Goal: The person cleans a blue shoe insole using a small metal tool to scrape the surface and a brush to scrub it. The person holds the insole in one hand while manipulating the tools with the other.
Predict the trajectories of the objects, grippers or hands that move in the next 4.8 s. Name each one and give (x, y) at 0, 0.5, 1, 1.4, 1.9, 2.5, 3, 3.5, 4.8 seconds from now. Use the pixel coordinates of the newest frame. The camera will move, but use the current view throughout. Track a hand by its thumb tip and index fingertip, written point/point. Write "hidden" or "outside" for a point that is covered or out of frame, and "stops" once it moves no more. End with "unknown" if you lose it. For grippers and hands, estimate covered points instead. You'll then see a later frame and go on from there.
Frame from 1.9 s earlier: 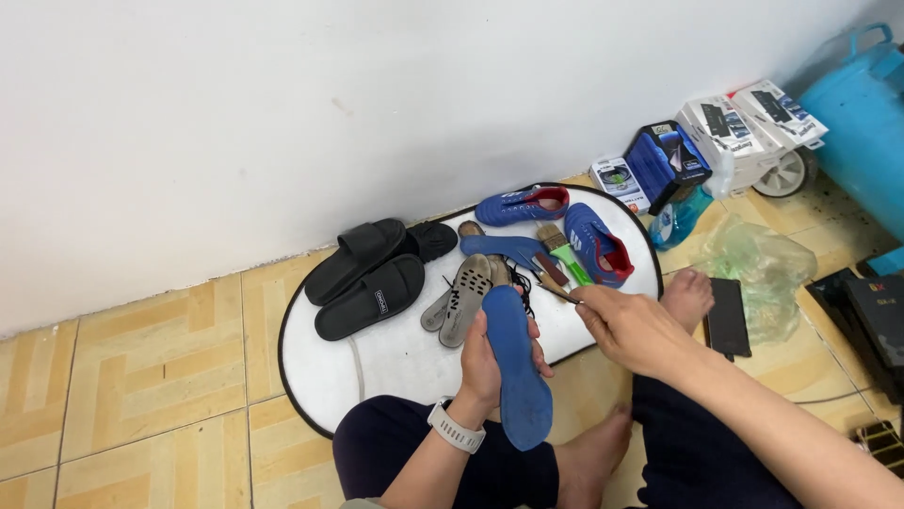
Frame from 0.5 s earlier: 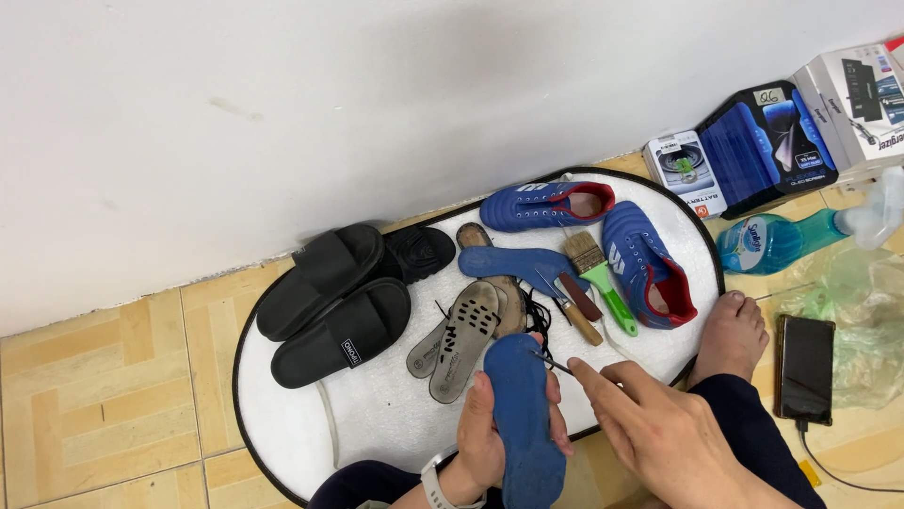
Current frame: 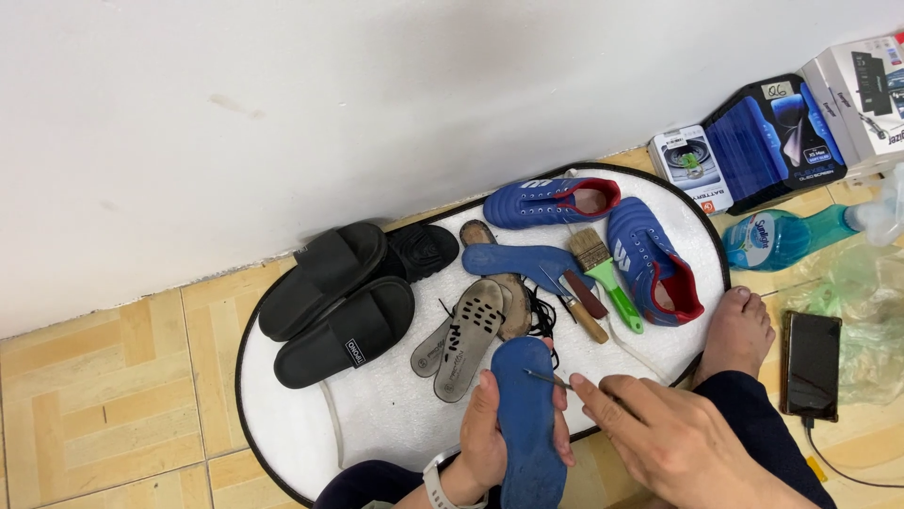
blue shoe insole: (528, 423) (503, 380) (490, 356) (481, 352) (482, 360) stops
metal awl with wooden handle: (568, 385) (547, 335) (520, 310) (517, 304) (505, 318) stops
left hand: (479, 371)/(545, 341) (457, 336)/(511, 308) (445, 317)/(498, 293) (435, 312)/(485, 290) (439, 325)/(490, 302) (435, 321)/(490, 300) stops
right hand: (612, 420)/(579, 380) (577, 365)/(551, 329) (549, 341)/(523, 302) (541, 328)/(519, 297) (535, 344)/(508, 310) stops

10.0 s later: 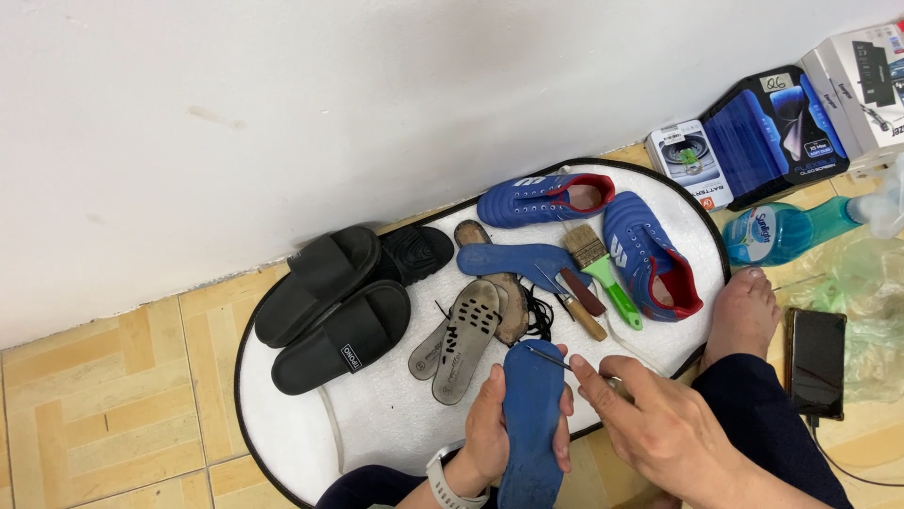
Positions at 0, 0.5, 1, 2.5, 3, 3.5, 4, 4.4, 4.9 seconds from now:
blue shoe insole: (533, 424) (533, 425) (534, 426) (537, 426) (538, 426) (532, 426) (528, 420) (524, 419) (514, 422)
metal awl with wooden handle: (569, 368) (564, 370) (560, 374) (565, 372) (557, 376) (566, 385) (575, 392) (586, 361) (598, 372)
left hand: (492, 360)/(564, 344) (493, 363)/(563, 344) (497, 364)/(566, 345) (494, 367)/(563, 345) (496, 367)/(569, 346) (491, 361)/(570, 351) (484, 355)/(562, 391) (478, 351)/(553, 398) (486, 345)/(545, 411)
right hand: (610, 403)/(579, 362) (600, 407)/(576, 365) (596, 412)/(569, 369) (603, 409)/(574, 366) (597, 413)/(567, 372) (622, 424)/(577, 378) (619, 419)/(581, 386) (616, 386)/(593, 355) (646, 400)/(605, 365)

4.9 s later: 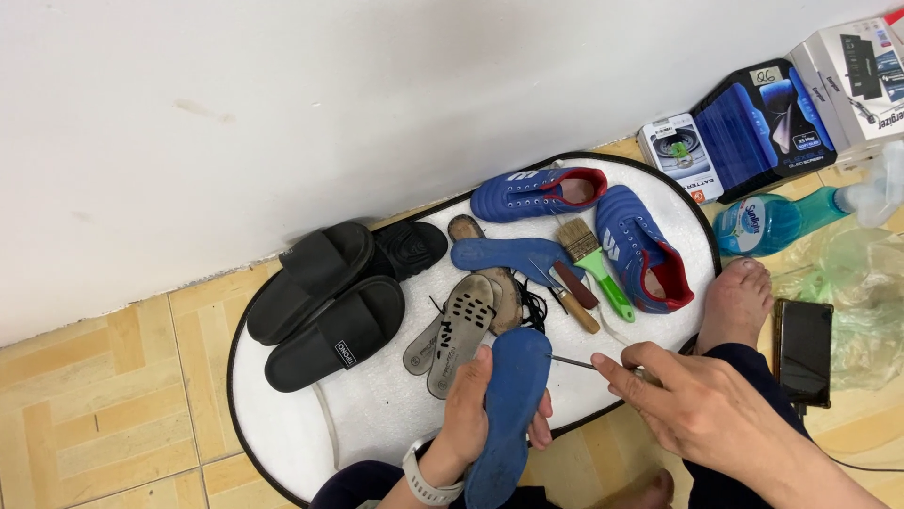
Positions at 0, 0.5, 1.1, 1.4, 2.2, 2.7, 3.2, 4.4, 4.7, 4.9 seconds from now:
metal awl with wooden handle: (592, 366) (595, 372) (595, 373) (597, 381) (594, 372) (595, 368) (592, 379) (542, 387) stops
left hand: (480, 340)/(539, 406) (481, 340)/(538, 393) (480, 343)/(538, 384) (481, 341)/(536, 395) (477, 344)/(538, 382) (476, 343)/(537, 369) (476, 346)/(539, 374) (453, 401)/(486, 351) (452, 402)/(495, 357) (448, 402)/(507, 365)
right hand: (640, 393)/(599, 359) (649, 402)/(602, 364) (642, 406)/(601, 369) (639, 404)/(603, 377) (639, 400)/(599, 364) (641, 396)/(599, 361) (631, 406)/(596, 374) (554, 419)/(561, 399) (558, 418)/(572, 405) (557, 419)/(570, 407)

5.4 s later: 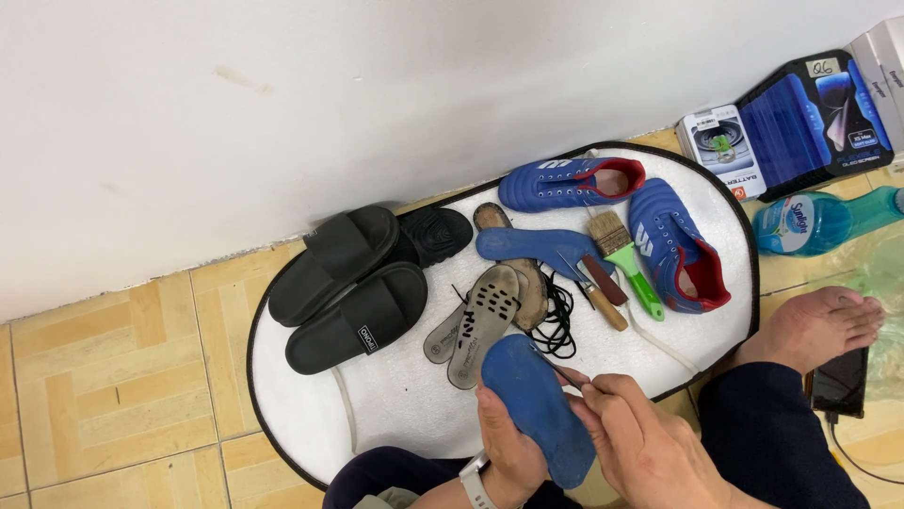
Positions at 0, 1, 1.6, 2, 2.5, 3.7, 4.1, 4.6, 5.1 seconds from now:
left hand: (482, 394)/(522, 350) (478, 395)/(535, 351) (484, 395)/(526, 351) (481, 393)/(521, 348) (479, 388)/(532, 347) (480, 389)/(535, 345) (475, 384)/(533, 348) (488, 386)/(527, 343) (470, 369)/(543, 359)

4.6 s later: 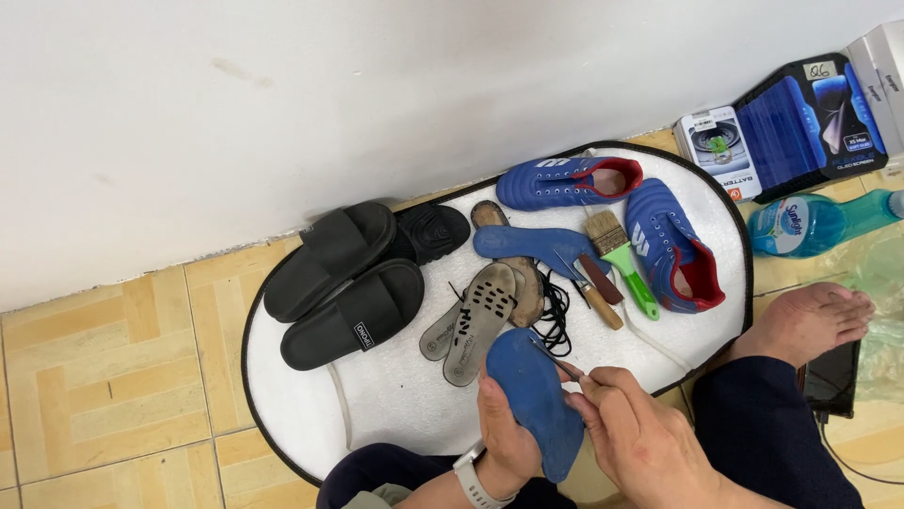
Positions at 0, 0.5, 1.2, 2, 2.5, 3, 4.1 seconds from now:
blue shoe insole: (535, 402) (532, 399) (541, 405) (529, 415) (511, 405) (503, 388) (500, 390)
metal awl with wooden handle: (571, 375) (567, 385) (580, 368) (604, 314) (584, 337) stops
paintbrush with green handle: (620, 259) (620, 259) (620, 259) (620, 259) (621, 250) (613, 238) (621, 227)
left hand: (486, 383)/(525, 341) (468, 366)/(541, 357) (479, 354)/(557, 351) (482, 332)/(544, 354) (465, 326)/(528, 337) (448, 323)/(520, 327) (458, 331)/(503, 310)
right hand: (576, 399)/(590, 385) (582, 413)/(591, 398) (594, 390)/(601, 373) (613, 333)/(628, 329) (619, 281)/(622, 278) (629, 269)/(642, 252) (641, 241)/(665, 248)

